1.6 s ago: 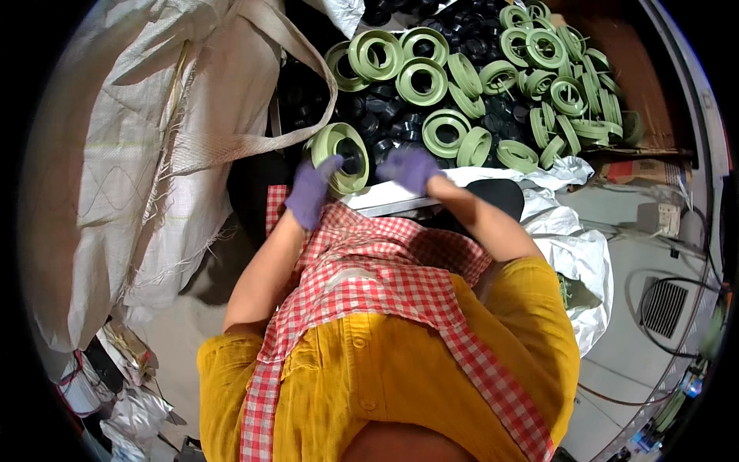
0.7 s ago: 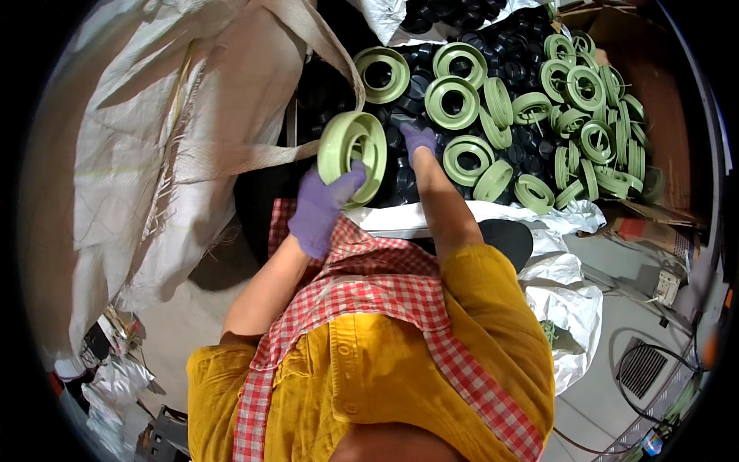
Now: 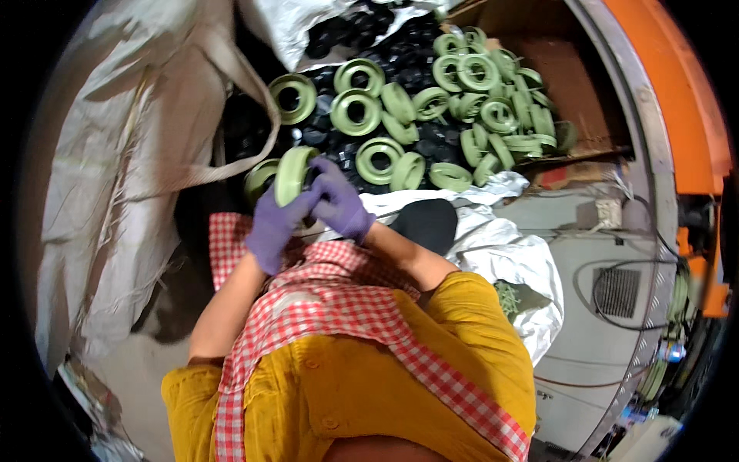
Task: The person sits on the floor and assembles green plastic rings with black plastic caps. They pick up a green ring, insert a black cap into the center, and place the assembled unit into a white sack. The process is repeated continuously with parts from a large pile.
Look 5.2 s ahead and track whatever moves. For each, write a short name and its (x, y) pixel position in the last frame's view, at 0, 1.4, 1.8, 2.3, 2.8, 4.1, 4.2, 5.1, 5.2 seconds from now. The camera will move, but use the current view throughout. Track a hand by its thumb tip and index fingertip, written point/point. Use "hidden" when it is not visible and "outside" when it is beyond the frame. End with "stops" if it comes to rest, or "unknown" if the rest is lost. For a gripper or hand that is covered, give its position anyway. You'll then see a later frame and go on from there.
green plastic ring: (356, 112) (361, 102) (263, 119) (282, 150) (292, 190) (296, 194) (298, 185) (291, 230) (294, 228)
black plastic cap: (312, 177) (294, 192) (293, 178) hidden hidden hidden hidden hidden hidden
black plastic cap: hidden hidden hidden (308, 155) (314, 181) (319, 201) (319, 184) hidden hidden
left hand: (311, 191)/(311, 183) (275, 172)/(263, 151) (265, 145)/(267, 139) (311, 170)/(304, 153) (315, 199)/(313, 181) (310, 201)/(312, 191) (313, 200)/(311, 186) (306, 199)/(311, 201) (304, 199)/(310, 204)
right hand: (310, 208)/(316, 200) (342, 133)/(353, 120) (315, 125)/(321, 111) (317, 149)/(313, 133) (315, 197)/(309, 178) (315, 214)/(307, 184) (313, 206)/(307, 181) (313, 235)/(303, 220) (313, 240)/(301, 229)

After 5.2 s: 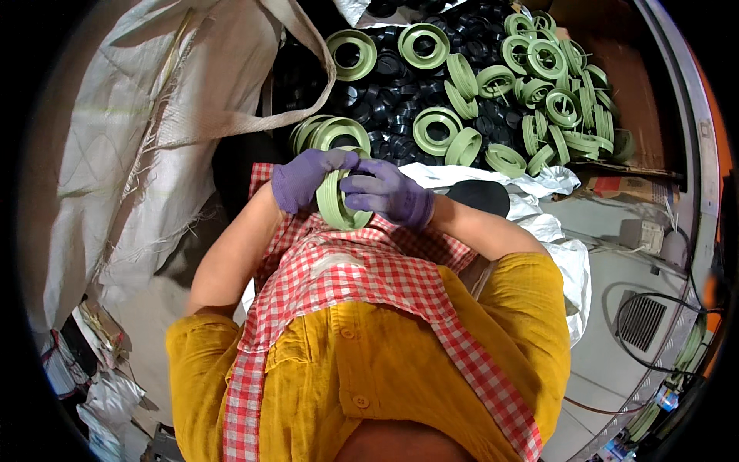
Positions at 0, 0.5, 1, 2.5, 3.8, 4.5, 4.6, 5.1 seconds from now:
green plastic ring: (343, 193) (346, 169) (350, 158) (355, 162) hidden (390, 142) (390, 142) hidden
green plastic ring: (438, 131) (438, 131) (438, 131) (438, 131) (376, 110) (309, 115) (304, 117) (364, 136)
black plastic cap: hidden hidden hidden hidden hidden hidden (395, 96) (382, 141)
left hand: (355, 161)/(360, 166) (356, 189)/(355, 170) (364, 180)/(362, 159) (368, 185)/(366, 164) (358, 113)/(359, 105) (314, 122)/(310, 106) (315, 125)/(311, 111) (384, 165)/(374, 131)
right hand: (358, 204)/(347, 192) (361, 188)/(353, 168) (359, 181)/(356, 162) (368, 188)/(375, 148) (368, 142)/(381, 119) (378, 109)/(384, 104) (388, 97)/(388, 92) (393, 130)/(384, 125)

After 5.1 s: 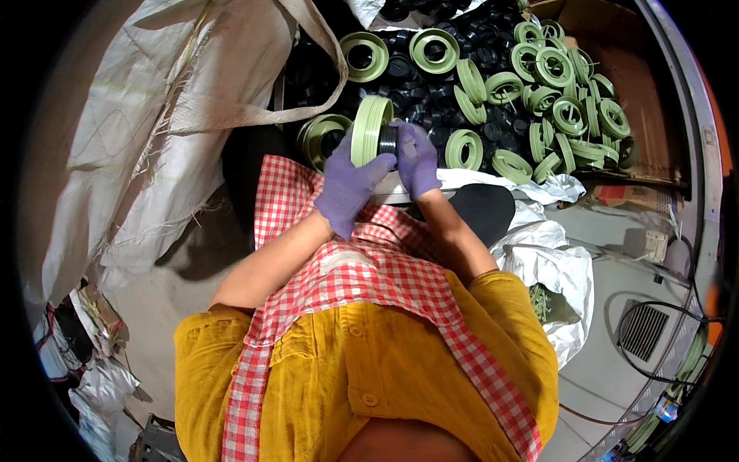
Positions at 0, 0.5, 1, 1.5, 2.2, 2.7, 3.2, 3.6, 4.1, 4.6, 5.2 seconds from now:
green plastic ring: (328, 140) (328, 140) (328, 140) (328, 140) (362, 151) (323, 82) hidden hidden hidden hidden hidden
green plastic ring: (362, 133) (362, 133) (362, 133) (379, 138) (394, 142) (436, 73) hidden hidden hidden hidden hidden
green plastic ring: hidden hidden hidden hidden (408, 145) (462, 89) hidden hidden hidden hidden hidden
green plastic ring: (372, 134) (376, 157) (377, 155) (371, 149) (427, 142) (519, 104) hidden hidden hidden hidden hidden
green plastic ring: (464, 151) (464, 151) (464, 151) (464, 151) (464, 151) (464, 151) (461, 146) (459, 140) (358, 127) (307, 138) (347, 146)
black plastic cap: (333, 142) (333, 142) (333, 142) (333, 142) (369, 156) hidden hidden hidden hidden hidden hidden
black plastic cap: (389, 140) (391, 147) (393, 155) hidden hidden hidden hidden hidden hidden hidden hidden
black plastic cap: hidden hidden hidden hidden hidden hidden hidden hidden hidden (363, 124) (365, 146)
left hand: (390, 162)/(381, 129) (386, 178)/(389, 160) (388, 182)/(380, 149) (392, 179)/(382, 149) (364, 151)/(343, 133) (307, 162)/(236, 46) unknown
right hand: (400, 129)/(392, 125) (386, 189)/(378, 162) (395, 162)/(388, 146) (396, 151)/(398, 137) (416, 136)/(406, 130) (399, 100)/(392, 85) unknown

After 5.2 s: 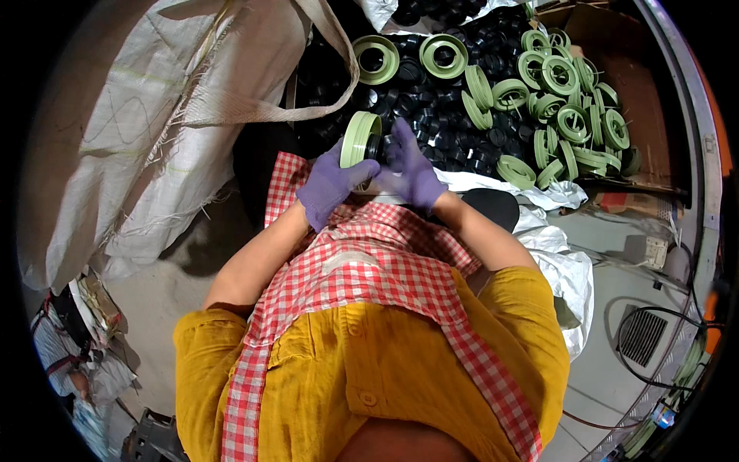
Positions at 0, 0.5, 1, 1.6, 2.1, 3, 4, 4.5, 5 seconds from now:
green plastic ring: (360, 144) (359, 135) (367, 122) stops
green plastic ring: (373, 59) (373, 59) (373, 59) (399, 85) (349, 118) (377, 139) (365, 144) hidden hidden
green plastic ring: (479, 87) (479, 87) (479, 87) (479, 87) (479, 87) (479, 87) (479, 85) (366, 113) (382, 111)
black plastic cap: hidden hidden hidden hidden hidden (391, 142) (362, 148) hidden hidden
left hand: (375, 166)/(370, 139) (357, 136)/(359, 136) (367, 109)/(365, 112) (381, 111)/(380, 104) (345, 124)/(354, 131) (389, 162)/(384, 141) (353, 143)/(339, 126) (370, 129)/(372, 123) (400, 127)/(397, 117)
right hand: (386, 144)/(370, 157) (393, 120)/(401, 124) (423, 80)/(422, 77) (406, 83)/(423, 71) (400, 85)/(405, 69) (398, 148)/(401, 124) (454, 100)/(476, 87) (412, 79)/(426, 72) (402, 121)/(404, 102)

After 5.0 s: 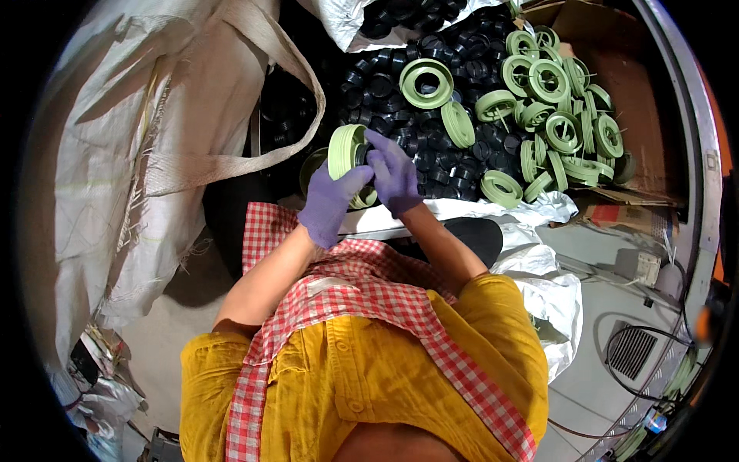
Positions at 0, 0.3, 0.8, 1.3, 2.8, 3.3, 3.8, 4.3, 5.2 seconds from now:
green plastic ring: (348, 156) (345, 197) (351, 173) (327, 181) (318, 180) stops
green plastic ring: (426, 83) (426, 83) (426, 83) (430, 86) (349, 204) (355, 181) (357, 206) (353, 205) (359, 180)
black plastic cap: (363, 154) (364, 163) (367, 178) (326, 184) hidden (322, 185) stops
left hand: (368, 172)/(367, 156) (365, 203)/(369, 180) (359, 201)/(351, 169) (319, 175)/(312, 160) (365, 209)/(370, 193) (370, 211)/(361, 178) (366, 197)/(372, 193) (367, 197)/(371, 192) (372, 202)/(366, 178)
right hand: (373, 156)/(375, 134) (364, 207)/(353, 192) (365, 205)/(361, 185) (412, 107)/(423, 86) (363, 222)/(354, 185) (369, 192)/(367, 179) (373, 223)/(366, 205) (371, 215)/(362, 206) (376, 178)/(371, 165)

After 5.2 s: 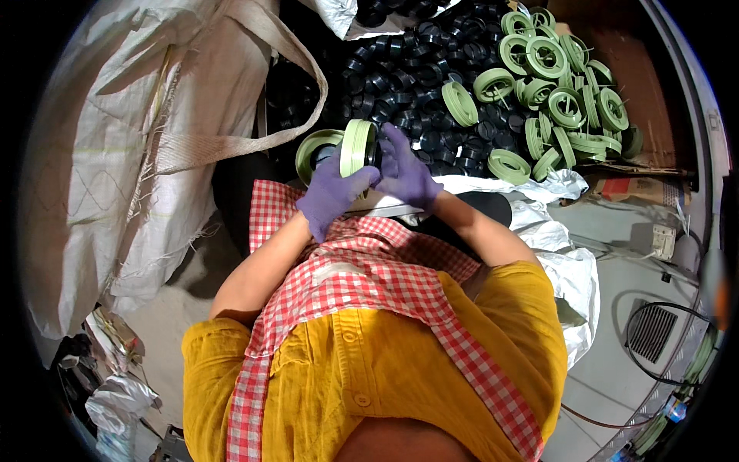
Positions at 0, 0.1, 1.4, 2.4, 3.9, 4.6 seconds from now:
green plastic ring: (460, 104) (460, 104) (352, 150) (371, 169) (381, 157) (368, 146)
black plastic cap: hidden hidden (434, 127) (391, 173) hidden hidden
left hand: (372, 173)/(367, 152) (369, 174)/(364, 153) (369, 153)/(365, 141) (390, 186)/(393, 172) (392, 196)/(388, 161) (381, 177)/(374, 156)
right hand: (376, 152)/(372, 142) (374, 158)/(373, 152) (431, 131)/(448, 116) (376, 195)/(385, 159) (387, 192)/(386, 157) (384, 200)/(386, 179)

